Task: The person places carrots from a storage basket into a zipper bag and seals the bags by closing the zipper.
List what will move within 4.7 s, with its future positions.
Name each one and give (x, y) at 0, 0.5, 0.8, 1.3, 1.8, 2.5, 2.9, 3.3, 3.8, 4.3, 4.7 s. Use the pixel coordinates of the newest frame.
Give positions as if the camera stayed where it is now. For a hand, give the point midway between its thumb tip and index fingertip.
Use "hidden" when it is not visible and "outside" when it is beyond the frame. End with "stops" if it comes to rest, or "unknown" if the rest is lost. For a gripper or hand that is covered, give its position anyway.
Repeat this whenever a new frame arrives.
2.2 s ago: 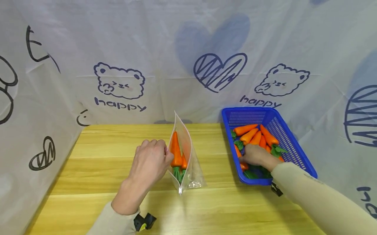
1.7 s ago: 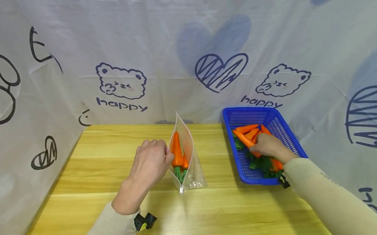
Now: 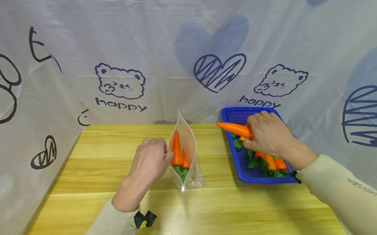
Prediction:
clear zipper bag: (186, 160) (187, 158) (189, 158) (192, 161) (193, 163) (193, 164) (190, 161) (185, 158) stops
orange toy carrot: (237, 129) (221, 132) (212, 137) (200, 140) (190, 143) (185, 149) (185, 150) (182, 148) stops
left hand: (164, 153) (165, 153) (167, 153) (174, 153) (177, 152) (175, 153) (171, 152) (163, 152) (159, 152) (163, 152) (165, 152)
right hand: (244, 135) (232, 136) (224, 142) (208, 149) (189, 144) (188, 147) (192, 142) (203, 142) (205, 137) (247, 123) (265, 127)

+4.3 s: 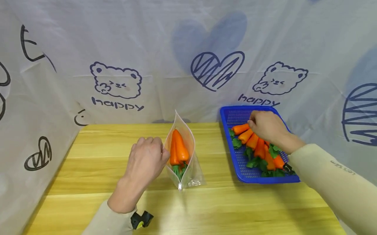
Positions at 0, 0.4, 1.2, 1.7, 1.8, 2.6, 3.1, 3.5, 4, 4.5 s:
orange toy carrot: (266, 136) (266, 136) (261, 134) (250, 141) (250, 141) (248, 134) (249, 130) (241, 131) (227, 134) (203, 137)
left hand: (159, 152) (162, 153) (162, 154) (162, 154) (162, 154) (162, 155) (162, 155) (162, 155) (163, 154) (169, 154)
right hand: (245, 122) (264, 126) (261, 139) (253, 143) (252, 143) (253, 137) (255, 136) (249, 137) (237, 140) (217, 145)

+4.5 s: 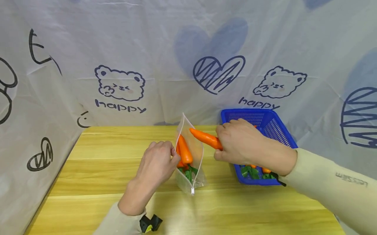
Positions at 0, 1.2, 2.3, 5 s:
clear zipper bag: (190, 161) (191, 164) (178, 158) (178, 159)
orange toy carrot: (207, 138) (180, 145) (178, 153) (178, 153)
orange toy carrot: (278, 163) (278, 163) (278, 163) (266, 151)
left hand: (171, 155) (175, 154) (157, 148) (164, 154)
right hand: (219, 146) (182, 152) (198, 145) (262, 155)

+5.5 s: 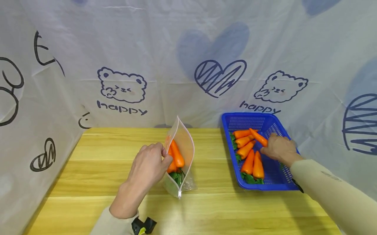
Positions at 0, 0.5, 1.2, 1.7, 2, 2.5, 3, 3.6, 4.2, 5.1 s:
clear zipper bag: (179, 162) (179, 161) (180, 162) (182, 162) (185, 160) (186, 161) (187, 164) (183, 159) stops
orange toy carrot: (260, 138) (254, 133) (249, 129) (229, 134) (213, 144) (189, 147) (179, 147) stops
left hand: (165, 156) (165, 156) (165, 156) (167, 156) (170, 156) (173, 157) (171, 157) (165, 154) (156, 154) (163, 154)
right hand: (261, 146) (258, 141) (255, 138) (237, 144) (222, 153) (192, 153) (182, 150) (203, 145) (201, 147) (253, 161)

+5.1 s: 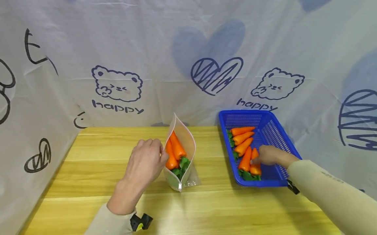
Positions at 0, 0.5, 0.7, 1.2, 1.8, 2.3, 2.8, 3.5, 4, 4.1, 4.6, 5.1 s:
orange toy carrot: (255, 163) (261, 155) (261, 155) (261, 157) (262, 156) (262, 156) (262, 154) (264, 137) (256, 135) (253, 135) (238, 137) (210, 141)
right hand: (251, 159) (263, 163) (263, 160) (259, 161) (262, 162) (261, 160) (261, 160) (262, 146) (257, 146) (256, 145) (242, 146) (219, 150)

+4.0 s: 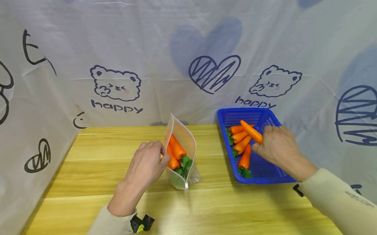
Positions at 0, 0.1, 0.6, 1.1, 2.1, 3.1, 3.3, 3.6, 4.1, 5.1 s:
orange toy carrot: (253, 133) (250, 132) (236, 134) (208, 138) (171, 141) (169, 146) hidden hidden hidden hidden
left hand: (163, 155) (163, 155) (163, 156) (166, 155) (167, 154) (154, 147) (153, 136) (156, 133) (159, 154) (162, 157)
right hand: (256, 143) (254, 143) (241, 143) (217, 147) (174, 147) (198, 140) (200, 139) (201, 134) (206, 149) (205, 150)

